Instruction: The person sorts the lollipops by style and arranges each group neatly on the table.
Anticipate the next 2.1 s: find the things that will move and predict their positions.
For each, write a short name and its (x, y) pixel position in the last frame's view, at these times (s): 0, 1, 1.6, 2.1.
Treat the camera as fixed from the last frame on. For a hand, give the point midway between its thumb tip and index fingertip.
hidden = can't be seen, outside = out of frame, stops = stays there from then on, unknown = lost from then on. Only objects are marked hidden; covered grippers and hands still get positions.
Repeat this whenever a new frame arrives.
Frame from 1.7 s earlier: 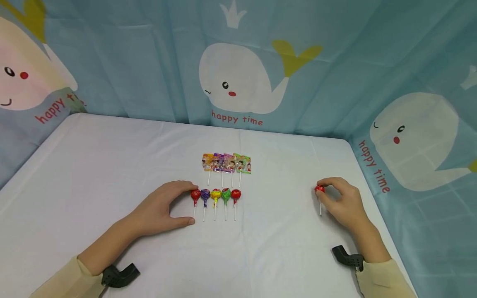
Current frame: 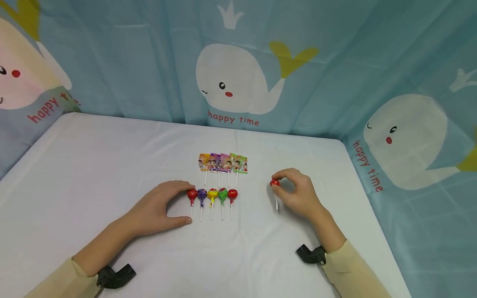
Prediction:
red round lollipop: (275, 188) (249, 195) (244, 197) (243, 197)
right hand: (269, 184) (242, 192) (235, 194) (234, 193)

